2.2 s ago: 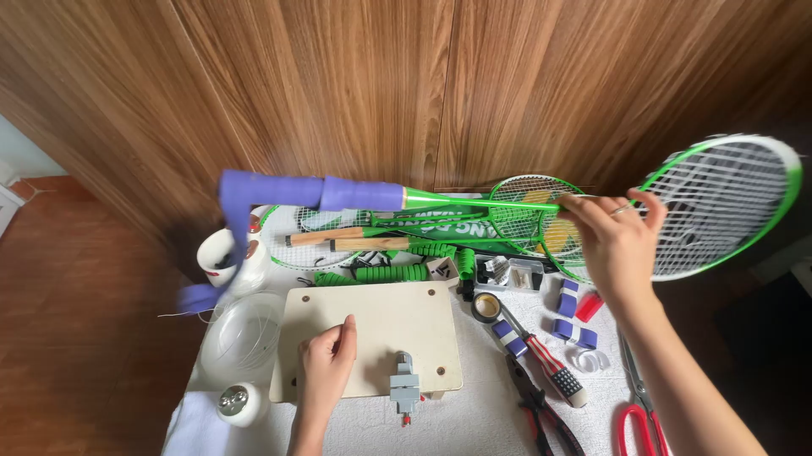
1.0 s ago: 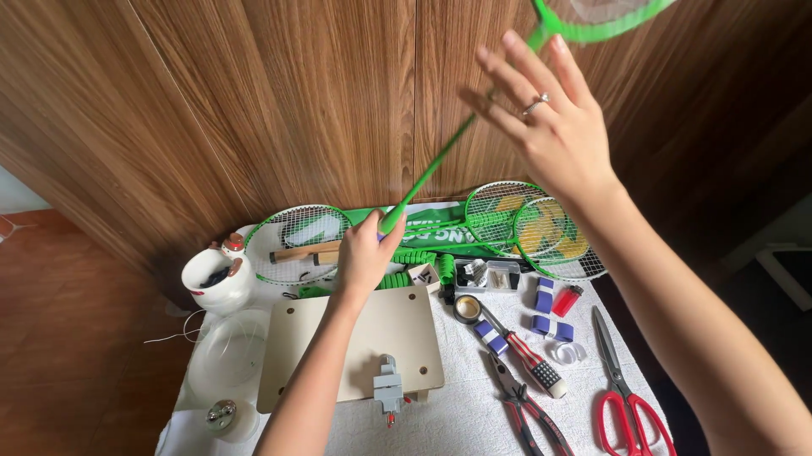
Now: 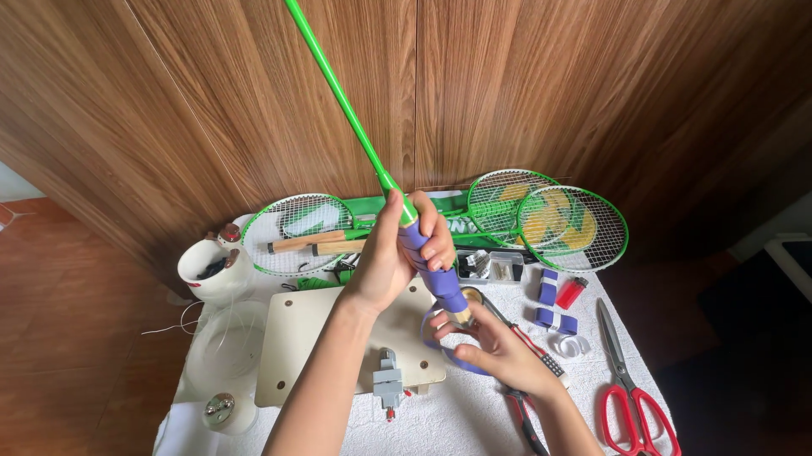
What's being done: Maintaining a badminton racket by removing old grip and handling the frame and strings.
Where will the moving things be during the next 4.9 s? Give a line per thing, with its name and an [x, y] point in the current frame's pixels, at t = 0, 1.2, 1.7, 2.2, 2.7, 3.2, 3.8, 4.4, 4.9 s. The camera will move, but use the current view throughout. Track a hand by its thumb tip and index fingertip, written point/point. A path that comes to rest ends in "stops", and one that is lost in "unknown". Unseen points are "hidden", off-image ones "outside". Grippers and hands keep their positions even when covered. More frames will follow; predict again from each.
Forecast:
green and white badminton racket: [317, 57] [366, 67] [312, 114] [222, 159] [207, 130] [241, 136] [214, 141] [201, 136] [248, 130]
long purple grip tape strip: [440, 284] [458, 295] [463, 324] [459, 309] [438, 310] [464, 325] [457, 326] [429, 320] [444, 340]
left hand: [392, 189]/[420, 233] [416, 230]/[455, 231] [387, 221]/[416, 203] [336, 227]/[366, 215] [354, 228]/[374, 220] [356, 227]/[381, 221] [332, 223]/[355, 222] [335, 225]/[355, 225] [358, 238]/[383, 242]
right hand: [453, 351]/[436, 314] [489, 327]/[489, 303] [476, 342]/[476, 324] [483, 375]/[480, 349] [522, 432]/[486, 396] [492, 314]/[481, 303] [505, 324]/[496, 285] [474, 404]/[467, 392] [496, 386]/[459, 294]

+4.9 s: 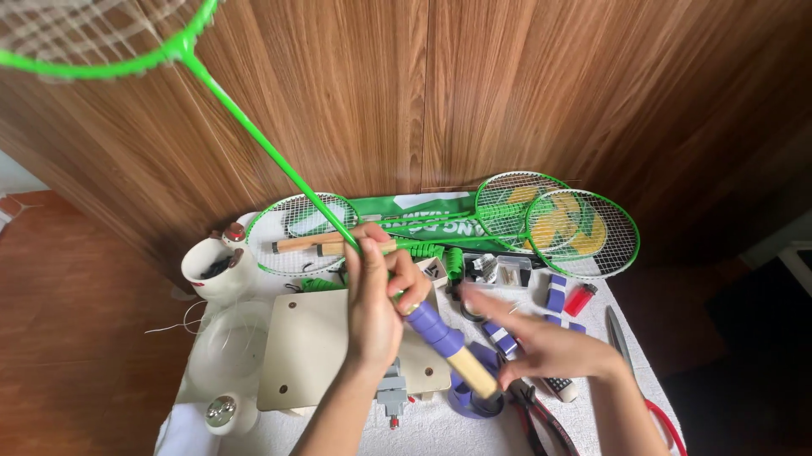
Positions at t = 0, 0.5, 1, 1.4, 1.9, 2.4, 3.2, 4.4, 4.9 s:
green and white badminton racket: [247, 127] [263, 121] [163, 164] [184, 131] [100, 180] [233, 128] [144, 150] [40, 383] [88, 335]
long purple grip tape strip: [450, 348] [453, 359] [455, 339] [460, 326] [451, 354] [455, 304] [523, 340] [301, 200] [287, 260]
left hand: [362, 241]/[388, 244] [368, 242]/[395, 243] [334, 240]/[358, 231] [338, 250]/[363, 246] [299, 238]/[321, 228] [348, 232]/[375, 228] [324, 243]/[325, 225] [256, 444]/[258, 426] [288, 421]/[291, 402]
right hand: [502, 392]/[465, 297] [483, 346]/[460, 324] [466, 412]/[455, 393] [511, 306]/[501, 284] [536, 384]/[516, 361] [483, 303]/[472, 288] [615, 288]/[606, 270] [286, 200]/[302, 168] [317, 239]/[305, 205]

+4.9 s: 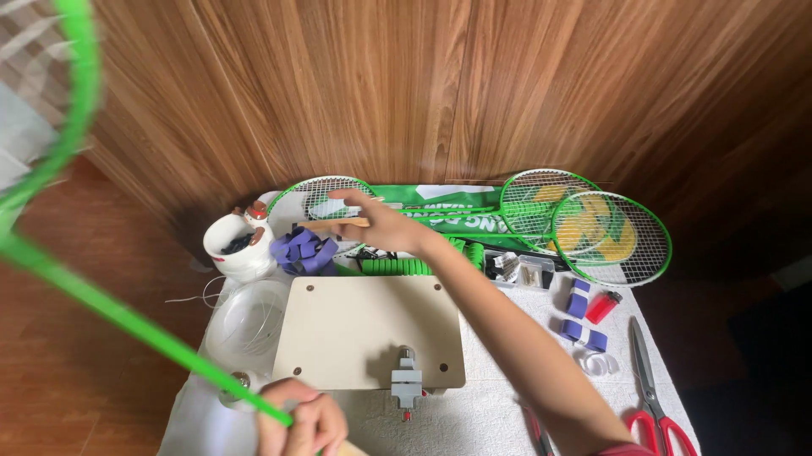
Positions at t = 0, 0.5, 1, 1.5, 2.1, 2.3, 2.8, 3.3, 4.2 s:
green and white badminton racket: [114, 313] [465, 240] [492, 315] [525, 356] [465, 336] [464, 342] [445, 353] [432, 332] [456, 326]
left hand: [303, 413]/[306, 394] [477, 385]/[490, 383] [449, 442]/[446, 455] [364, 420]/[357, 393] [302, 336]/[253, 310] [348, 345]/[330, 304] [378, 353]/[384, 339] [360, 345]/[365, 332] [355, 350]/[359, 322]
right hand: [339, 231]/[329, 195] [450, 317]/[429, 292] [486, 349]/[467, 322] [523, 361]/[524, 349] [526, 354]/[514, 339] [511, 357]/[501, 342] [489, 363]/[475, 347] [485, 375]/[493, 327] [580, 338]/[558, 307]

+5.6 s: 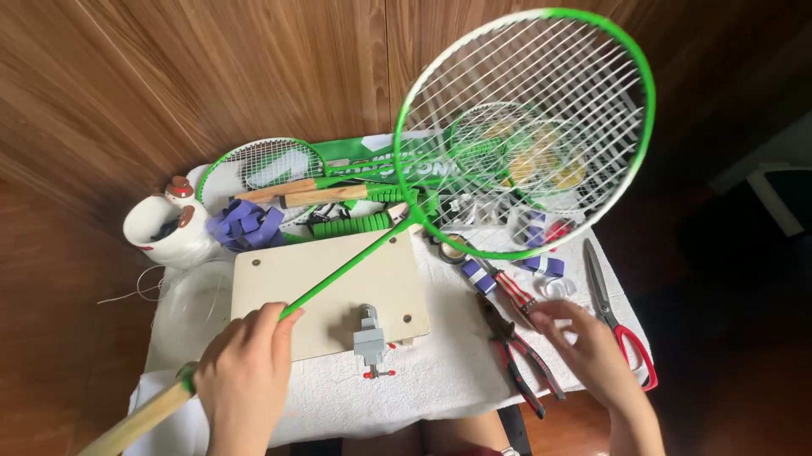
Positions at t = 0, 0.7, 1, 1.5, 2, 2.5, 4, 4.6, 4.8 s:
green and white badminton racket: [374, 247] [385, 247] [387, 258] [405, 264] [410, 266] [417, 270] [425, 273] [424, 273] [410, 265]
red and black pliers: [511, 345] [514, 346] [516, 341] [470, 302] [455, 295] [452, 285] [448, 289] stops
left hand: [293, 314]/[280, 315] [339, 331]/[331, 327] [343, 346]/[339, 343] [365, 358]/[362, 347] [370, 358]/[367, 349] [373, 363]/[367, 353] [374, 368]/[380, 361] [376, 368]/[380, 358] [369, 363]/[373, 356]
right hand: [537, 320]/[527, 306] [522, 375]/[544, 368] [553, 400]/[552, 360] [500, 359]/[484, 341] [477, 351]/[470, 324] [476, 338]/[466, 319] [481, 339]/[458, 322] [482, 340]/[456, 322] [472, 345]/[462, 317]

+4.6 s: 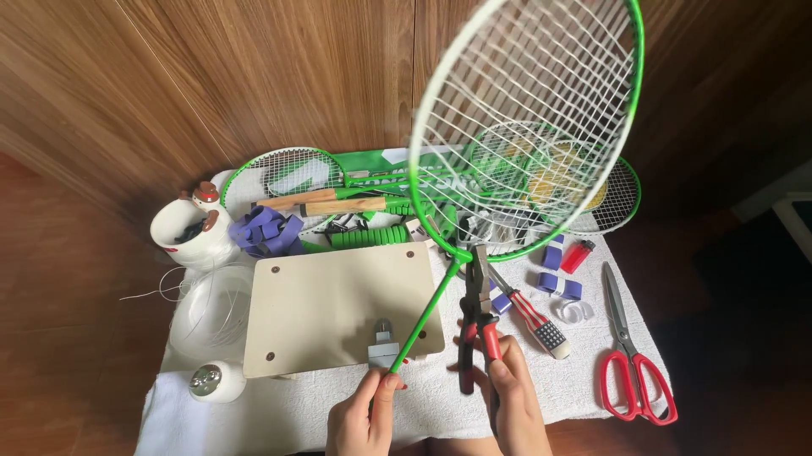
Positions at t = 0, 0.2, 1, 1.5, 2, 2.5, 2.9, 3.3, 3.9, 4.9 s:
green and white badminton racket: [443, 286] [428, 279] [447, 293] [453, 297] [482, 281] [499, 211] [491, 142] [501, 143] [516, 154] [526, 166]
red and black pliers: [478, 313] [477, 314] [479, 319] [479, 323] [523, 305] [564, 255] [495, 320] [470, 338] [461, 337] [458, 344]
left hand: [392, 381]/[396, 371] [385, 376]/[388, 369] [392, 375]/[392, 359] [390, 382]/[390, 371] [363, 427]/[348, 373] [362, 394]/[350, 380] [385, 357]/[369, 351] [398, 352]/[383, 346] [398, 352]/[374, 332] [401, 373]/[378, 337]
right hand: [501, 359]/[475, 338] [490, 363]/[481, 334] [494, 372]/[488, 344] [494, 370]/[488, 367] [533, 354]/[523, 319] [587, 301]/[559, 280] [529, 363]/[518, 332] [494, 377]/[492, 368] [481, 377]/[480, 366] [479, 382]/[475, 376]

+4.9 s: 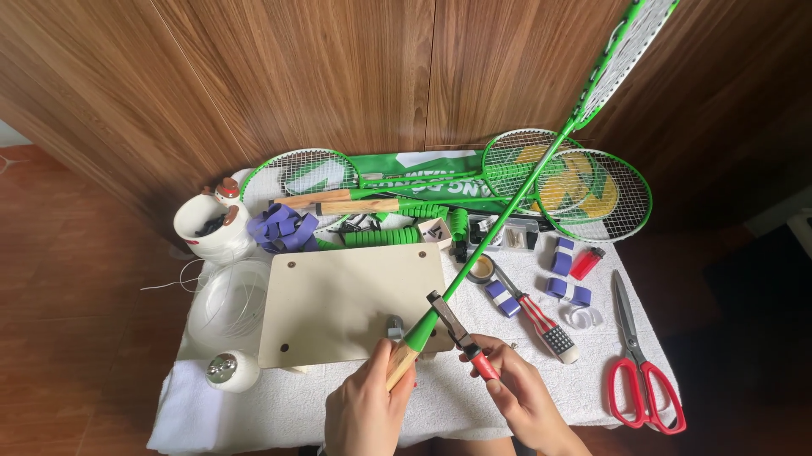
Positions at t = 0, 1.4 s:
green and white badminton racket: [538, 171] [483, 113]
red and black pliers: [467, 343] [492, 327]
left hand: [410, 369]/[388, 333] [383, 355]/[377, 339]
right hand: [486, 381]/[482, 375] [517, 370]/[527, 369]

